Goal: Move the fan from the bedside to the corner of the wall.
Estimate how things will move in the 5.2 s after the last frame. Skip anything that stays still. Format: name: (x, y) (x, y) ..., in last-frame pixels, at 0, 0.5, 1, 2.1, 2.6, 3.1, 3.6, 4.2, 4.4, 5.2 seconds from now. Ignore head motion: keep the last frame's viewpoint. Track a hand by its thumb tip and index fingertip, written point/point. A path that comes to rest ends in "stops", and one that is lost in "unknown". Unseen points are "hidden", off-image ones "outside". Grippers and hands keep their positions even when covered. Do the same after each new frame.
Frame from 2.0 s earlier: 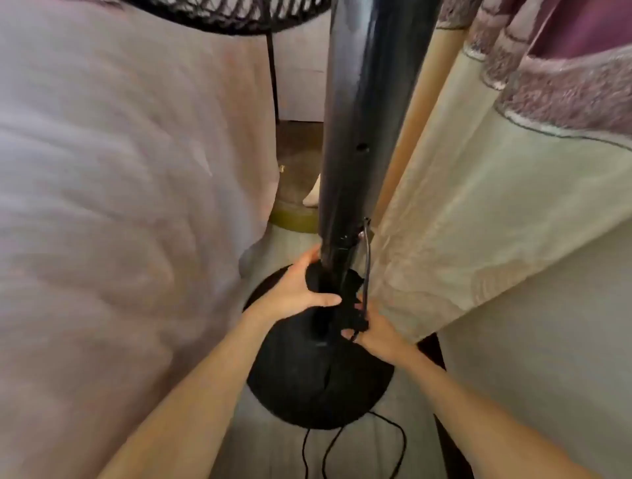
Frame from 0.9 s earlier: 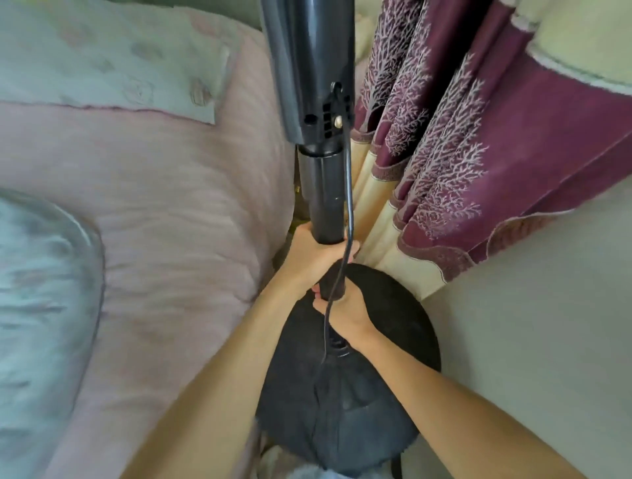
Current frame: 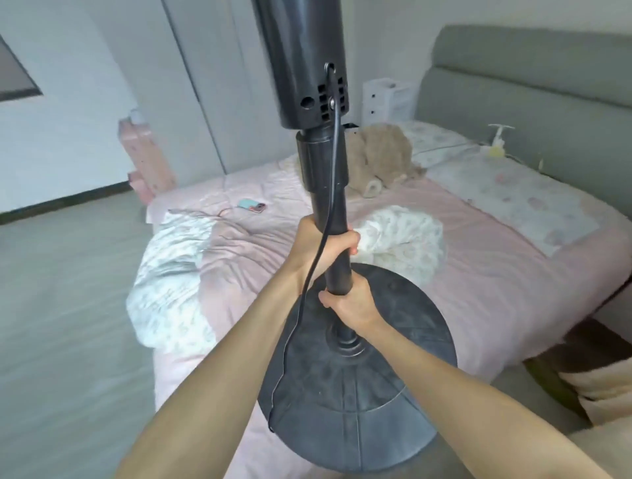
black pedestal fan: (319, 138) outside hidden outside outside outside outside outside outside (2, 94)
left hand: (353, 244)/(350, 245) outside outside outside outside outside outside outside outside outside
right hand: (320, 298)/(329, 290) outside outside outside outside outside outside outside outside outside/(5, 123)

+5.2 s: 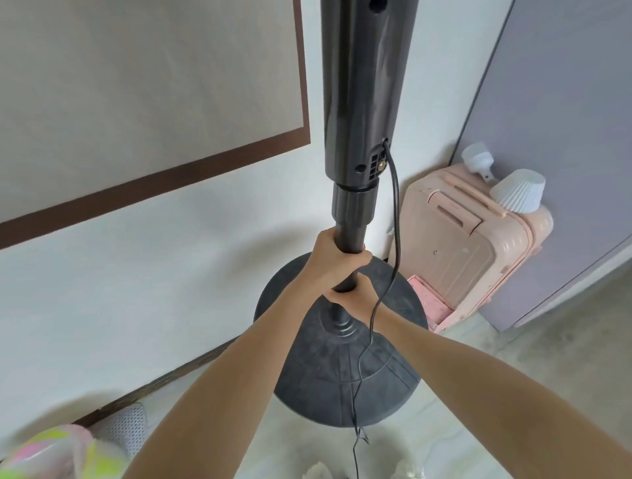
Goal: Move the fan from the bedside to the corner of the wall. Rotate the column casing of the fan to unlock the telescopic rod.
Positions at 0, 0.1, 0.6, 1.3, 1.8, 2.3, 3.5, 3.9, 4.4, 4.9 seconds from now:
black pedestal fan: (355, 190) (353, 203) (349, 265) (337, 302) (321, 298) (327, 302) (326, 306) stops
left hand: (364, 255)/(357, 249) (362, 258)/(355, 252) (361, 302)/(357, 300) (344, 331)/(341, 326) (334, 331)/(332, 328) (340, 331)/(337, 328) (337, 313)/(333, 309) (339, 324)/(340, 313) (339, 314)/(336, 312) (342, 322)/(341, 316)
right hand: (324, 291)/(330, 282) (327, 290)/(332, 283) (340, 318)/(343, 313) (322, 343)/(323, 337) (318, 346)/(321, 342) (324, 349)/(326, 341) (325, 336)/(326, 324) (319, 339)/(321, 329) (321, 336)/(325, 331) (320, 338)/(323, 335)

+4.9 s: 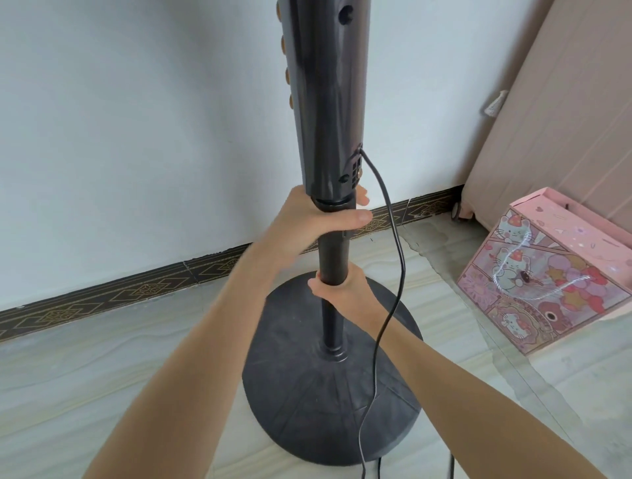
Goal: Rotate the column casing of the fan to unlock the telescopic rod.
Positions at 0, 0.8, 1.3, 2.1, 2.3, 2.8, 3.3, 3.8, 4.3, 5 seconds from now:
left hand: (371, 216)/(371, 195) (371, 202)/(352, 189) (362, 192)/(343, 181) (378, 209)/(325, 177) (345, 231)/(349, 194) (351, 225)/(345, 192) (354, 229)/(333, 192) (369, 209)/(318, 178) (362, 218)/(341, 183) (362, 218)/(317, 192)
right hand: (306, 281)/(316, 276) (310, 274)/(320, 263) (313, 285)/(321, 267) (309, 288)/(321, 275) (308, 289)/(319, 276) (308, 288)/(319, 277) (307, 288)/(318, 279) (308, 288)/(318, 279) (308, 289)/(318, 279) (310, 290)/(315, 274)

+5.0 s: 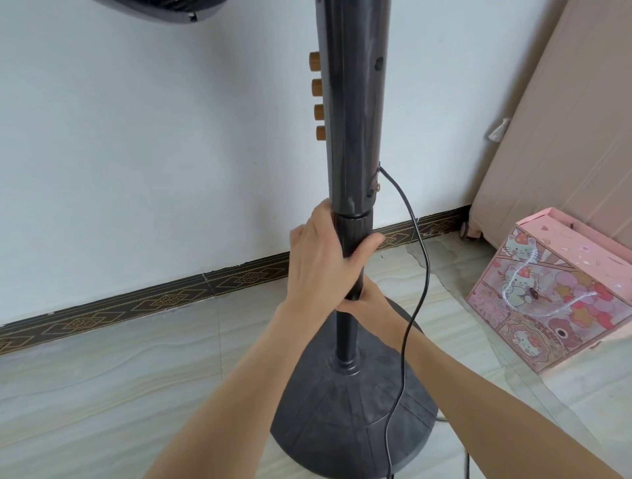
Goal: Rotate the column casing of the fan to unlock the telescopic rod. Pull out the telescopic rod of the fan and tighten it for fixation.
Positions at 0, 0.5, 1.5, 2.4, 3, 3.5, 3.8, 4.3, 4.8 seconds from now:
black pedestal fan: (353, 205) (351, 204) (350, 205) (351, 203) (352, 200) (348, 188) (344, 183) (343, 96) (341, 59)
left hand: (379, 232)/(337, 209) (383, 231)/(364, 207) (375, 229)/(344, 196) (378, 239)/(351, 206) (334, 178)/(322, 152) (396, 188)/(348, 146) (385, 185)/(349, 152) (399, 75)/(364, 32) (396, 31)/outside
right hand: (327, 301)/(332, 285) (325, 300)/(332, 289) (324, 296)/(333, 282) (323, 297)/(333, 285) (448, 212)/(447, 211) (327, 273)/(346, 267) (334, 273)/(348, 270) (330, 278)/(341, 275) (333, 248)/(344, 191)

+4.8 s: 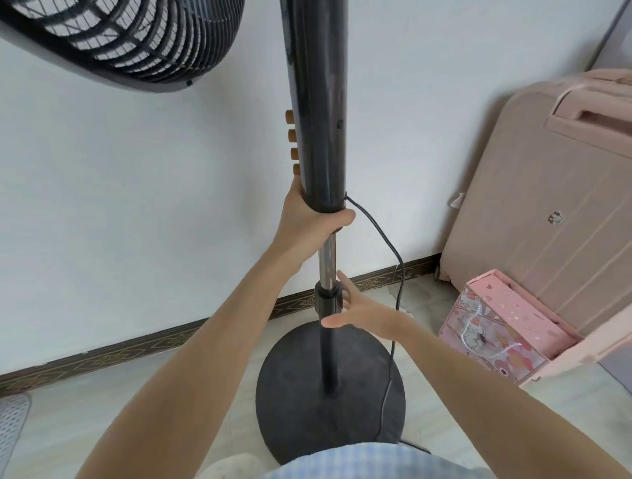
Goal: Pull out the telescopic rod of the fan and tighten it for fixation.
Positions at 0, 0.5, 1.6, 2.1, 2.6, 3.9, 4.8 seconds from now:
black pedestal fan: (325, 202) (326, 195) (322, 185) (314, 199) (327, 199) (321, 200) (327, 195)
left hand: (354, 215)/(333, 183) (355, 211)/(333, 178) (358, 207)/(356, 210) (337, 223)/(330, 234) (350, 227)/(335, 234) (345, 227)/(329, 236) (347, 229)/(337, 240)
right hand: (320, 323)/(329, 273) (306, 289)/(311, 288) (308, 270)/(313, 278) (307, 296)/(311, 305) (313, 316)/(313, 308) (351, 327)/(328, 311) (333, 336)/(314, 312)

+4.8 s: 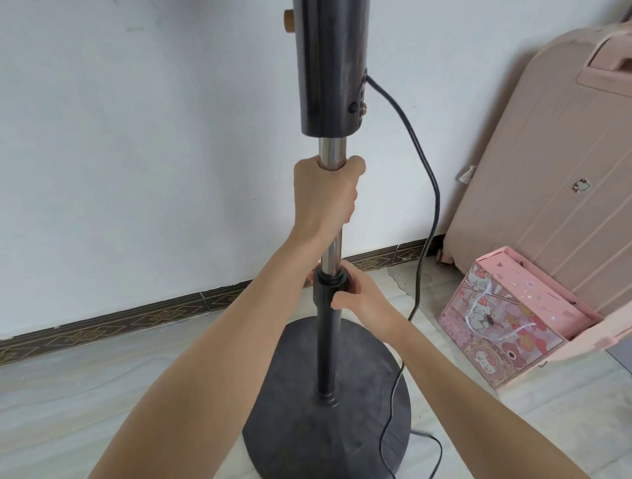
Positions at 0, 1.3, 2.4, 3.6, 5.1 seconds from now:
black pedestal fan: (332, 133) (316, 123) (317, 129) (323, 131) (330, 230)
left hand: (356, 173)/(344, 182) (344, 167)/(327, 176) (339, 165)/(327, 180) (343, 143)/(336, 182) (354, 282)/(335, 276)
right hand: (333, 305)/(312, 278) (328, 314)/(310, 277) (309, 312)/(315, 272) (306, 309)/(317, 278) (310, 336)/(319, 339)

